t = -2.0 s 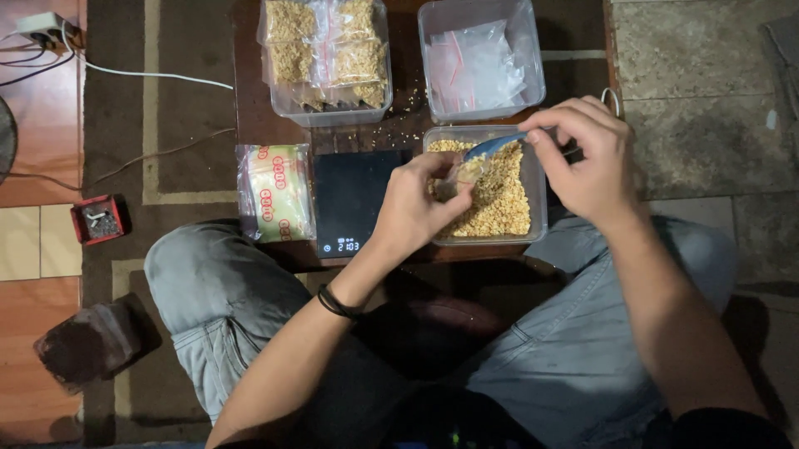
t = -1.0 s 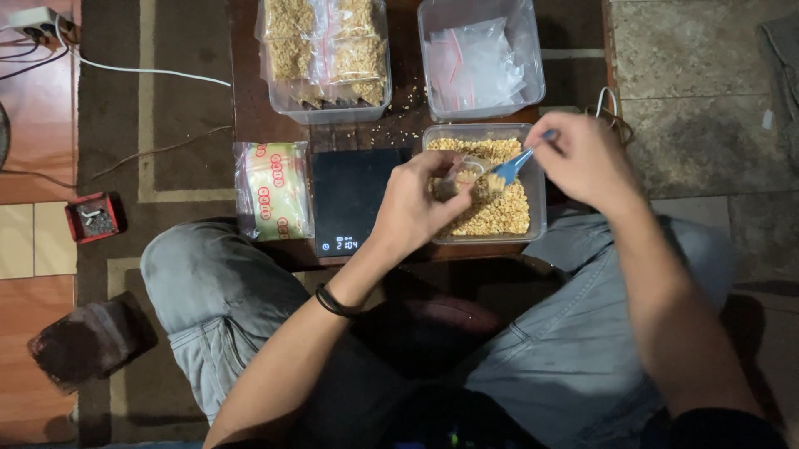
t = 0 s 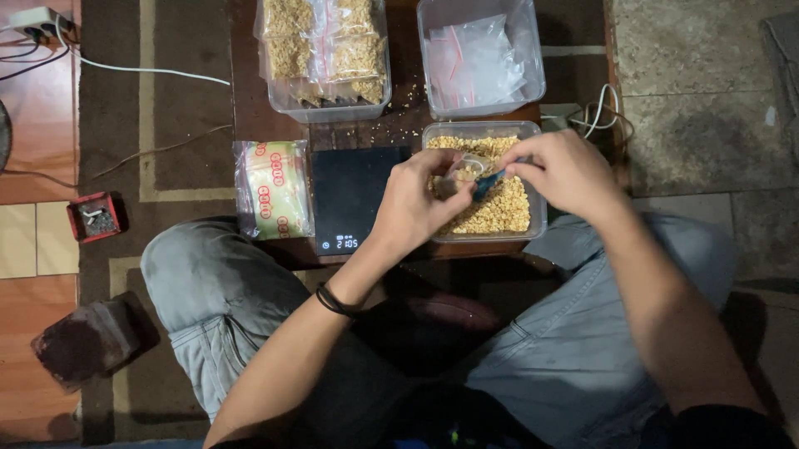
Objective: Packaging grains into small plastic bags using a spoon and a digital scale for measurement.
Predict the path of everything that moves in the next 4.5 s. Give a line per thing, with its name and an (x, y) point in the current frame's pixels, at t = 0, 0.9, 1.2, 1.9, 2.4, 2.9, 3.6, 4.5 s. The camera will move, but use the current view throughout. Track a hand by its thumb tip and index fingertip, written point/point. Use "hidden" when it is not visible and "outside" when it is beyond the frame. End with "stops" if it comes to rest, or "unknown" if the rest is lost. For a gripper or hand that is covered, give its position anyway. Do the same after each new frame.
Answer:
blue plastic spoon: (496, 178) (501, 138) (507, 172) (528, 161) (511, 133) (510, 170) (487, 162) (487, 162)
small clear zip bag: (457, 176) (457, 177) (456, 175) (460, 178) (459, 180) (458, 167) (494, 183) (511, 174)
left hand: (471, 190)/(460, 161) (473, 188)/(459, 161) (470, 189)/(457, 161) (471, 193)/(458, 168) (472, 191)/(459, 165) (463, 184)/(451, 163) (492, 209)/(476, 188) (432, 173)/(447, 167)
right hand: (514, 167)/(505, 173) (541, 122)/(531, 120) (530, 153)/(525, 154) (545, 146)/(537, 145) (545, 124)/(536, 124) (525, 169)/(528, 152) (512, 194)/(516, 168) (507, 192)/(511, 169)

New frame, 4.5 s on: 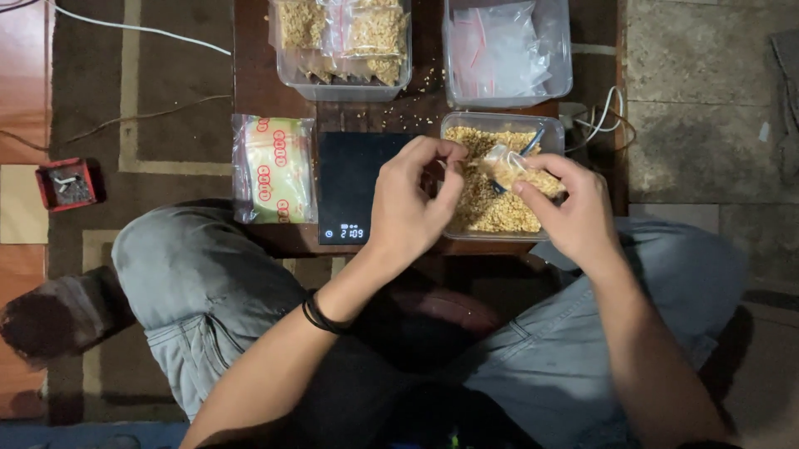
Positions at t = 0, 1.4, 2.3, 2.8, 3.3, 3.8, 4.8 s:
small clear zip bag: (522, 172) (532, 170) (527, 176) (549, 191) (508, 254) (491, 249) (445, 193)
left hand: (448, 166)/(464, 161) (456, 176)/(467, 170) (504, 213)/(496, 177) (514, 226)/(504, 197) (493, 250)/(495, 238) (467, 229)/(471, 227) (387, 168)/(391, 176)
right hand: (516, 190)/(522, 167) (522, 187)/(523, 159) (520, 182)/(519, 157) (499, 212)/(518, 193) (518, 241)/(515, 221) (487, 221)/(483, 216) (593, 204)/(583, 200)

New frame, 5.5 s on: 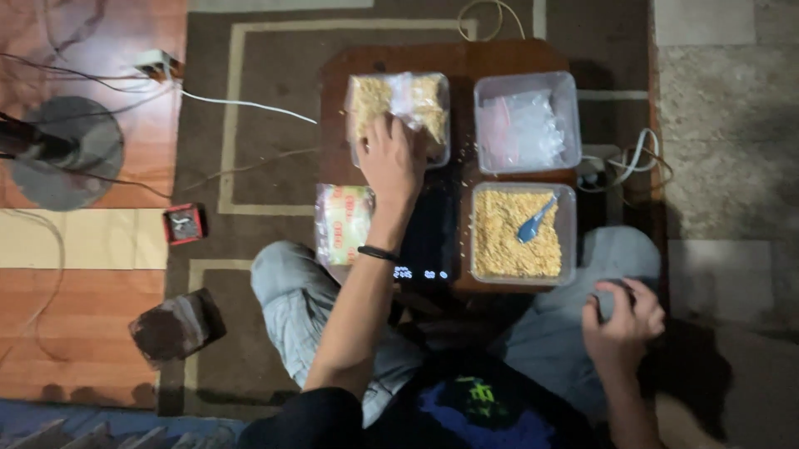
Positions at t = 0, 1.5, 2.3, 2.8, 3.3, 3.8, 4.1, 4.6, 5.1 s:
small clear zip bag: hidden (534, 95) (537, 308) (526, 269) (538, 276) (522, 263) (515, 266) (507, 261) (502, 262)
left hand: (421, 131)/(400, 125) (327, 292)/(291, 278) (532, 306)/(526, 308) (516, 263)/(506, 242) (544, 282)/(531, 280) (540, 299)/(504, 248) (539, 298)/(509, 235) (526, 281)/(499, 244) (477, 250)/(476, 260)
right hand: (593, 303)/(599, 289) (527, 112)/(532, 78) (549, 287)/(532, 279) (522, 255)/(541, 257) (516, 271)/(526, 269) (543, 255)/(539, 263) (531, 257)/(526, 269) (514, 277)/(521, 268) (523, 266)/(534, 264)

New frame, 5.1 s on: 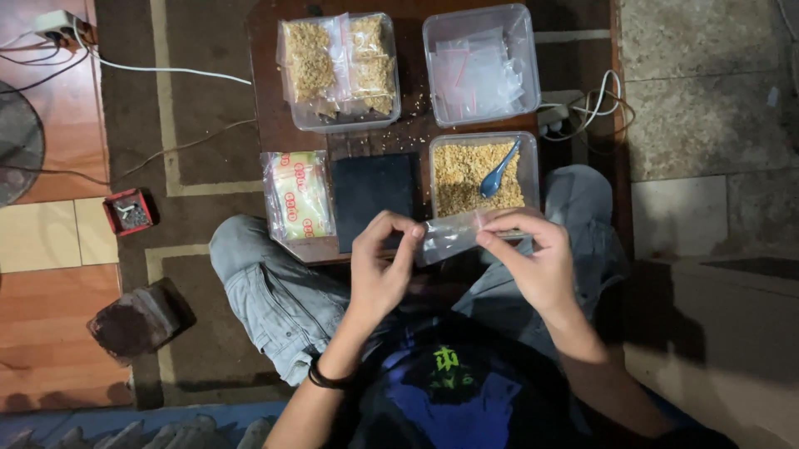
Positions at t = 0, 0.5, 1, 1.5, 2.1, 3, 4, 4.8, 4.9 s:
blue plastic spoon: (499, 171) (499, 171) (491, 180) (475, 164) (484, 179) (498, 177) stops
small clear zip bag: (449, 237) (462, 233) (422, 241) (430, 269) (402, 259) hidden hidden hidden hidden
left hand: (422, 227)/(423, 237) (471, 241)/(463, 210) (446, 252)/(422, 227) (452, 284)/(436, 257) (418, 267)/(399, 247) (430, 270)/(418, 257) (430, 285)/(414, 276) (430, 292)/(417, 273) (427, 292)/(419, 278)
right hand: (473, 239)/(484, 236) (458, 241)/(466, 235) (503, 175)/(491, 166) (489, 159)/(495, 159) (494, 183)/(490, 180) (502, 182)/(500, 180) stops

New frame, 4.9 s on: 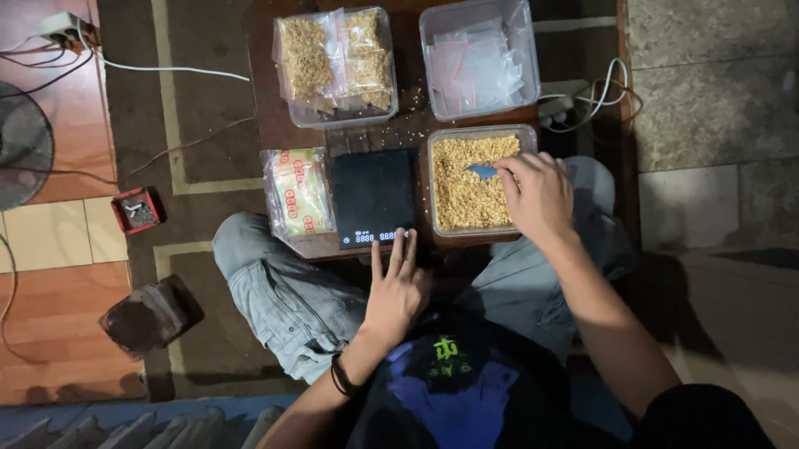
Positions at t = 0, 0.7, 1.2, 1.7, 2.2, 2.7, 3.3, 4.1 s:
blue plastic spoon: (488, 171) (485, 170) (486, 170) (484, 172) (483, 172) (489, 177) (506, 172) (474, 180)
small clear zip bag: hidden hidden hidden hidden hidden (437, 236) (466, 192) (448, 196)
left hand: (427, 286)/(419, 272) (424, 279)/(414, 265) (422, 279)/(412, 264) (420, 281)/(410, 271) (415, 281)/(408, 272) (466, 244)/(446, 223) (481, 206)/(466, 175) (468, 208)/(448, 182)
right hand: (500, 172)/(497, 171) (497, 172)/(494, 172) (497, 173)/(493, 171) (496, 174)/(493, 173) (496, 174)/(492, 173) (500, 175)/(498, 177) (523, 173)/(520, 169) (486, 179)/(483, 179)

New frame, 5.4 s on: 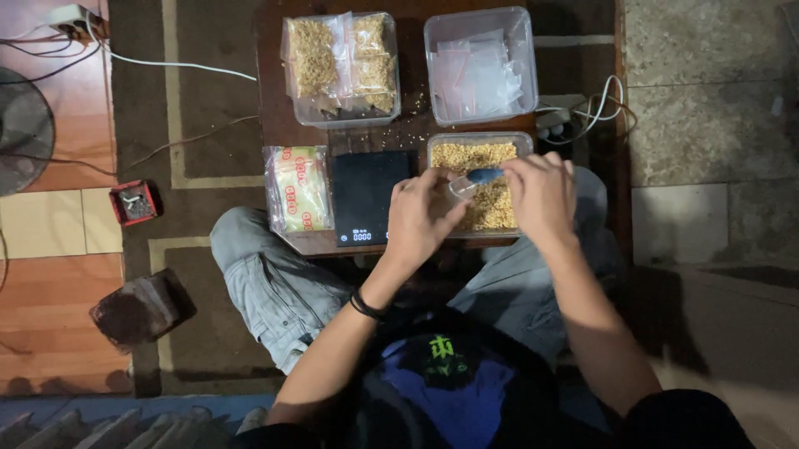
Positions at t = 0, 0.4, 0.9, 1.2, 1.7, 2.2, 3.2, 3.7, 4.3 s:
blue plastic spoon: (494, 173) (498, 177) (510, 174) (519, 171) (497, 183) (515, 168) (500, 180) (497, 171) (488, 194)
small clear zip bag: (453, 192) (453, 190) (469, 190) (464, 190) (457, 190) (468, 189) (451, 187) (456, 190) (450, 187)
left hand: (469, 206)/(453, 179) (468, 205)/(449, 179) (493, 205)/(474, 173) (484, 207)/(469, 180) (486, 205)/(463, 177) (486, 206)/(470, 178) (474, 200)/(453, 176) (476, 204)/(460, 172) (468, 201)/(453, 171)
right hand: (509, 173)/(503, 172) (515, 174)/(510, 174) (536, 173)/(526, 168) (537, 172)/(533, 170) (508, 181)/(503, 180) (543, 172)/(531, 169) (523, 183)/(514, 180) (522, 175)/(511, 166) (499, 191)/(496, 192)

